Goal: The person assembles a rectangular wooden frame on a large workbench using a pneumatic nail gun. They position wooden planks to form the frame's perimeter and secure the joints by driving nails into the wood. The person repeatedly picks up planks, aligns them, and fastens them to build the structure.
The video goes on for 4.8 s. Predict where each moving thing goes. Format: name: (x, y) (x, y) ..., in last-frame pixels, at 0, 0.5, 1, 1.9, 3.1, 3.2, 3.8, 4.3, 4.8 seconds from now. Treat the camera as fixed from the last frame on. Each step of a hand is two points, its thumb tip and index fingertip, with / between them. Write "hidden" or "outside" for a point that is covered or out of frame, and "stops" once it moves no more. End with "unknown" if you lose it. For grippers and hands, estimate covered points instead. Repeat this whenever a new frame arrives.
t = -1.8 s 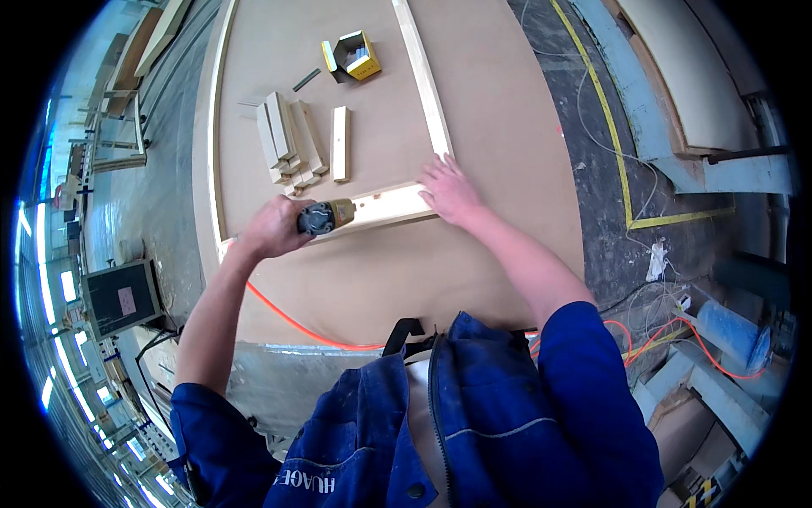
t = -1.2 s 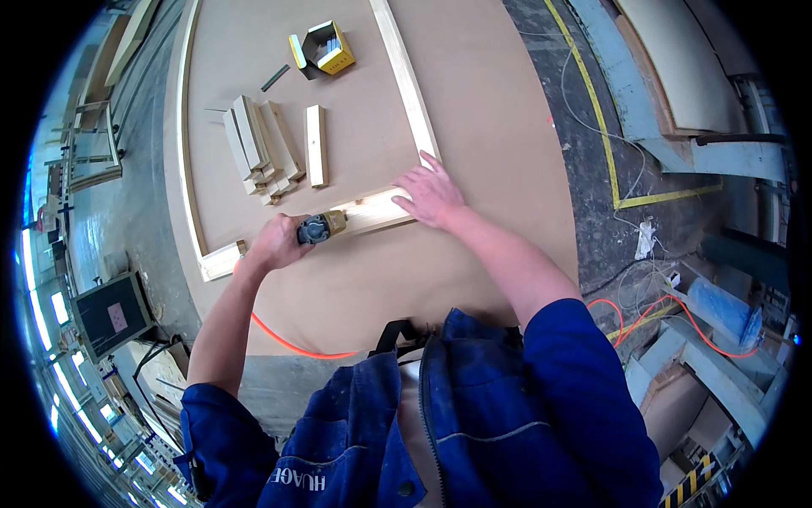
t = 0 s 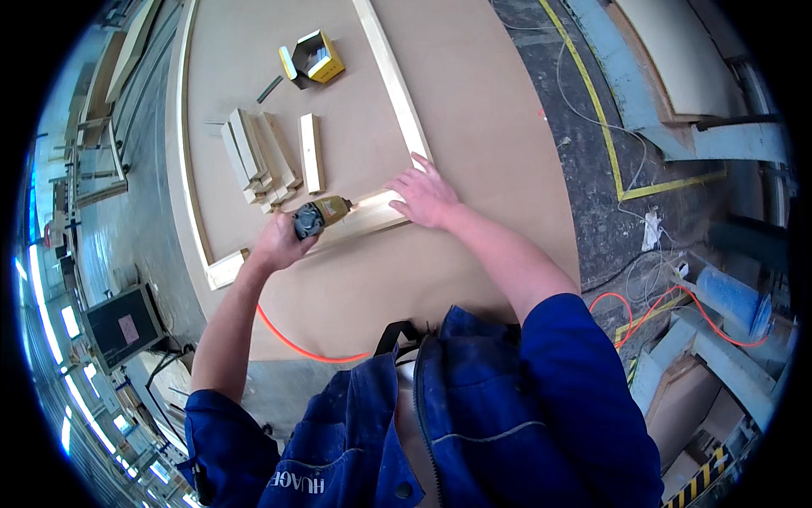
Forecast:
yellow-green pneumatic nail gun: (317, 216) (355, 218) (349, 216) (261, 316) (388, 307) stops
rectangular wooden frame: (355, 218) (355, 218) (355, 218) (355, 218) (355, 218) (355, 218) (303, 242) (165, 279) hidden
left hand: (313, 236)/(304, 231) (344, 236)/(339, 226) (341, 232)/(337, 222) (227, 301)/(244, 304) (305, 287)/(314, 283) (303, 293)/(310, 290) (293, 353)/(298, 353) (266, 310)/(272, 307) (262, 309)/(271, 306)
right hand: (391, 202)/(390, 185) (400, 200)/(387, 184) (400, 200)/(386, 183) (468, 313)/(466, 297) (478, 299)/(484, 282) (444, 279)/(447, 257) (326, 242)/(327, 225) (192, 284)/(179, 244) unknown

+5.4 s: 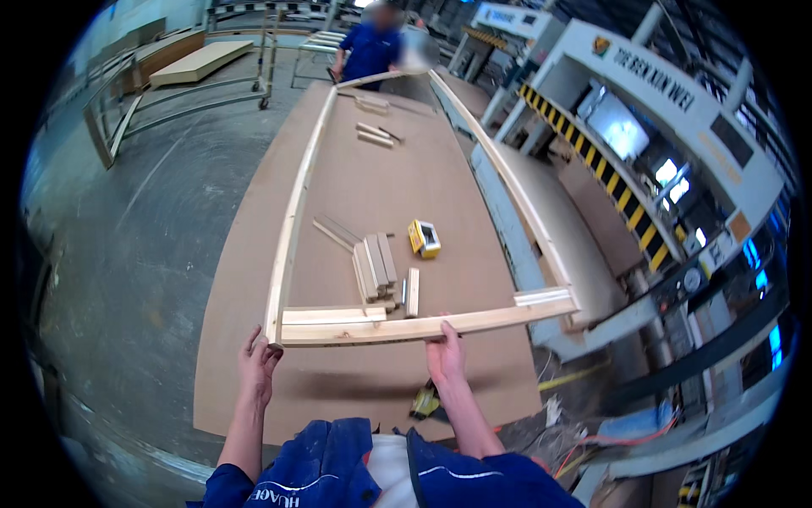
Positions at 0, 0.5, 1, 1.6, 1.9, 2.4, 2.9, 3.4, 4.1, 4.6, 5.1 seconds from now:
yellow-green pneumatic nail gun: (426, 403) (426, 403) (426, 403) (437, 405) (427, 405) (276, 372) (165, 323) (235, 331) (251, 349) (254, 359) (253, 363)
rectangular wooden frame: (419, 329) (371, 350) (383, 353) (371, 350) stops
left hand: (261, 338)/(261, 329) (257, 387)/(254, 382) (264, 414)/(256, 409) (279, 408)/(277, 406) (309, 417)/(309, 415) (287, 368)/(296, 375) (168, 317)/(171, 327) (245, 349)/(239, 353) (262, 363)/(255, 369) (265, 369)/(259, 377) (264, 372)/(261, 377)
right hand: (446, 323)/(444, 313) (379, 341)/(375, 340) (373, 354)/(369, 356) (447, 423)/(449, 411) (434, 425)/(438, 411) (304, 400)/(301, 381) (351, 375)/(352, 363) (338, 362)/(332, 329) (339, 361)/(332, 336) (292, 360)/(285, 327) (278, 361)/(270, 327)

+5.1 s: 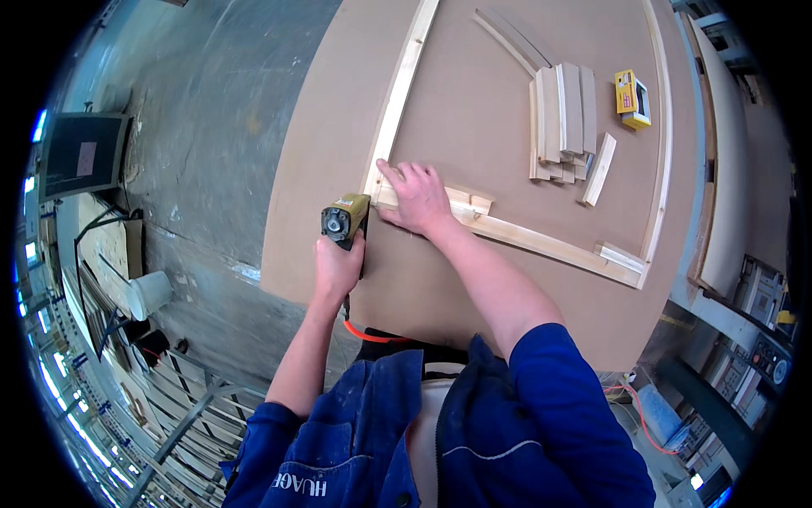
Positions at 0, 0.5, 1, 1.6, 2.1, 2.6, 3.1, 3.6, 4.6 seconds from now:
yellow-green pneumatic nail gun: (345, 222) (344, 213) (350, 214) (348, 218) (350, 219) (348, 198) (349, 196) (349, 200) (373, 178)
left hand: (360, 233)/(355, 236) (359, 226)/(351, 229) (363, 226)/(355, 230) (363, 230)/(356, 228) (363, 231)/(356, 223) (362, 214)/(355, 213) (363, 213)/(355, 216) (363, 217)/(354, 217) (359, 193)/(364, 179)
right hand: (385, 210)/(382, 162) (382, 212)/(380, 165) (379, 208)/(379, 163) (378, 207)/(379, 164) (377, 208)/(380, 163) (378, 212)/(391, 173) (379, 213)/(389, 173) (380, 211)/(389, 173) (476, 208)/(484, 192)

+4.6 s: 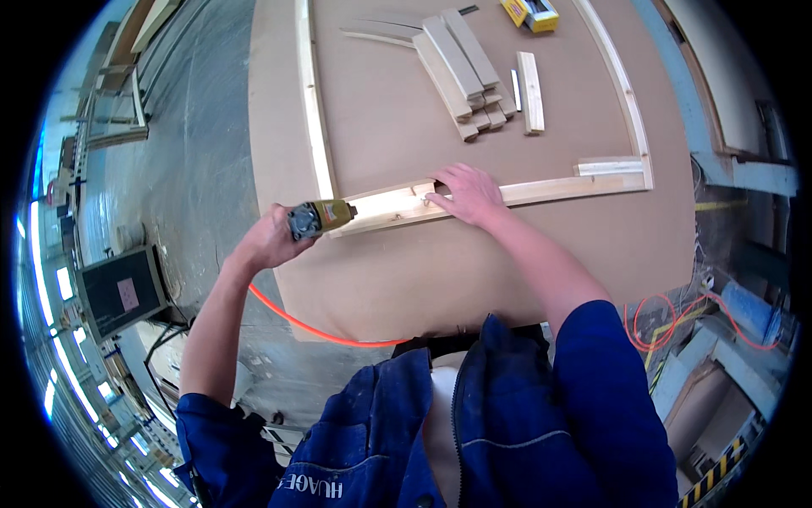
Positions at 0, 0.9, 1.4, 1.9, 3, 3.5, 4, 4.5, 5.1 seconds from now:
yellow-green pneumatic nail gun: (317, 218) (332, 215) (377, 211) (384, 210) (452, 371) (531, 335) (645, 216) (614, 201) (609, 167)
left hand: (311, 236)/(312, 222) (325, 229)/(324, 218) (362, 229)/(360, 218) (368, 228)/(368, 214) (467, 385)/(456, 387) (536, 350)/(518, 333) (655, 225)/(649, 240) (622, 208)/(620, 226) (619, 175)/(614, 191)
right hand: (431, 195)/(435, 177) (429, 197)/(437, 181) (428, 197)/(438, 183) (428, 197)/(438, 184) (576, 253)/(574, 237) (628, 210)/(633, 198) (615, 191)/(626, 173) (617, 192)/(624, 166) (619, 190)/(608, 152)

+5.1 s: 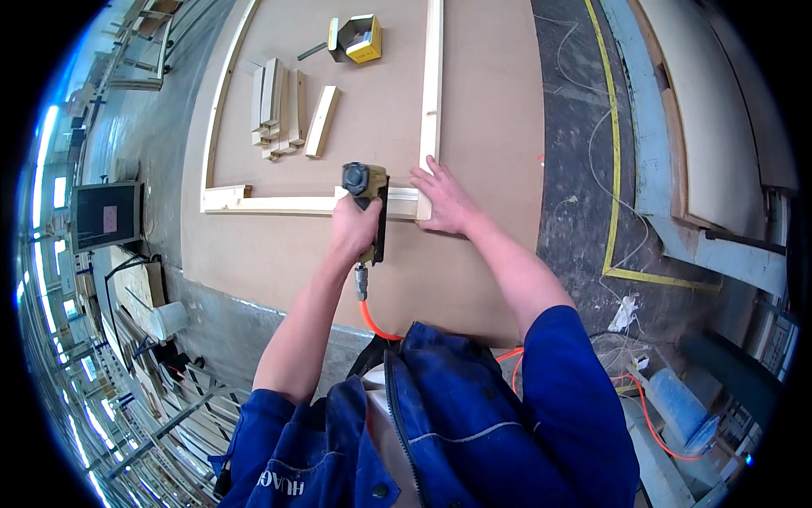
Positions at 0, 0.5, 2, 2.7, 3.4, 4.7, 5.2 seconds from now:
yellow-green pneumatic nail gun: (367, 190) (371, 181) (396, 224) (391, 232) (376, 217) (377, 206) (393, 206)
left hand: (379, 199)/(372, 215) (379, 193)/(371, 204) (409, 239)/(397, 252) (404, 245)/(395, 249) (389, 230)/(386, 240) (390, 219)/(383, 235) (405, 220)/(394, 222)

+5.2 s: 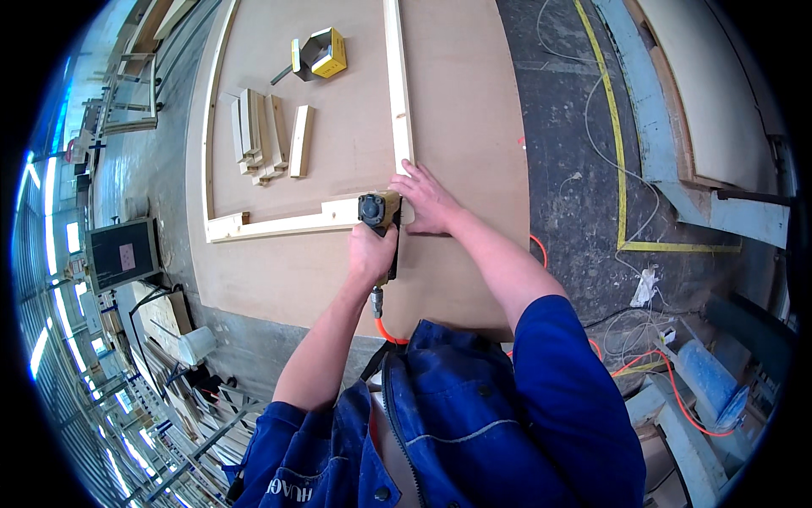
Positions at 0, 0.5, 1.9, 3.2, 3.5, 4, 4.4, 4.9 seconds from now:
yellow-green pneumatic nail gun: (379, 213) (382, 219) (312, 216) (331, 196) (346, 206) (349, 207) (298, 207) (456, 216)
left hand: (392, 225)/(384, 228) (395, 230)/(386, 235) (300, 227)/(308, 215) (321, 214)/(318, 204) (337, 220)/(337, 210) (336, 223)/(342, 207) (298, 237)/(291, 235) (463, 238)/(440, 206)
right hand: (408, 225)/(393, 187) (409, 225)/(393, 186) (388, 198)/(396, 185) (389, 198)/(390, 185) (390, 197)/(387, 185) (389, 197)/(387, 184) (400, 193)/(396, 174) (440, 289)/(445, 270)

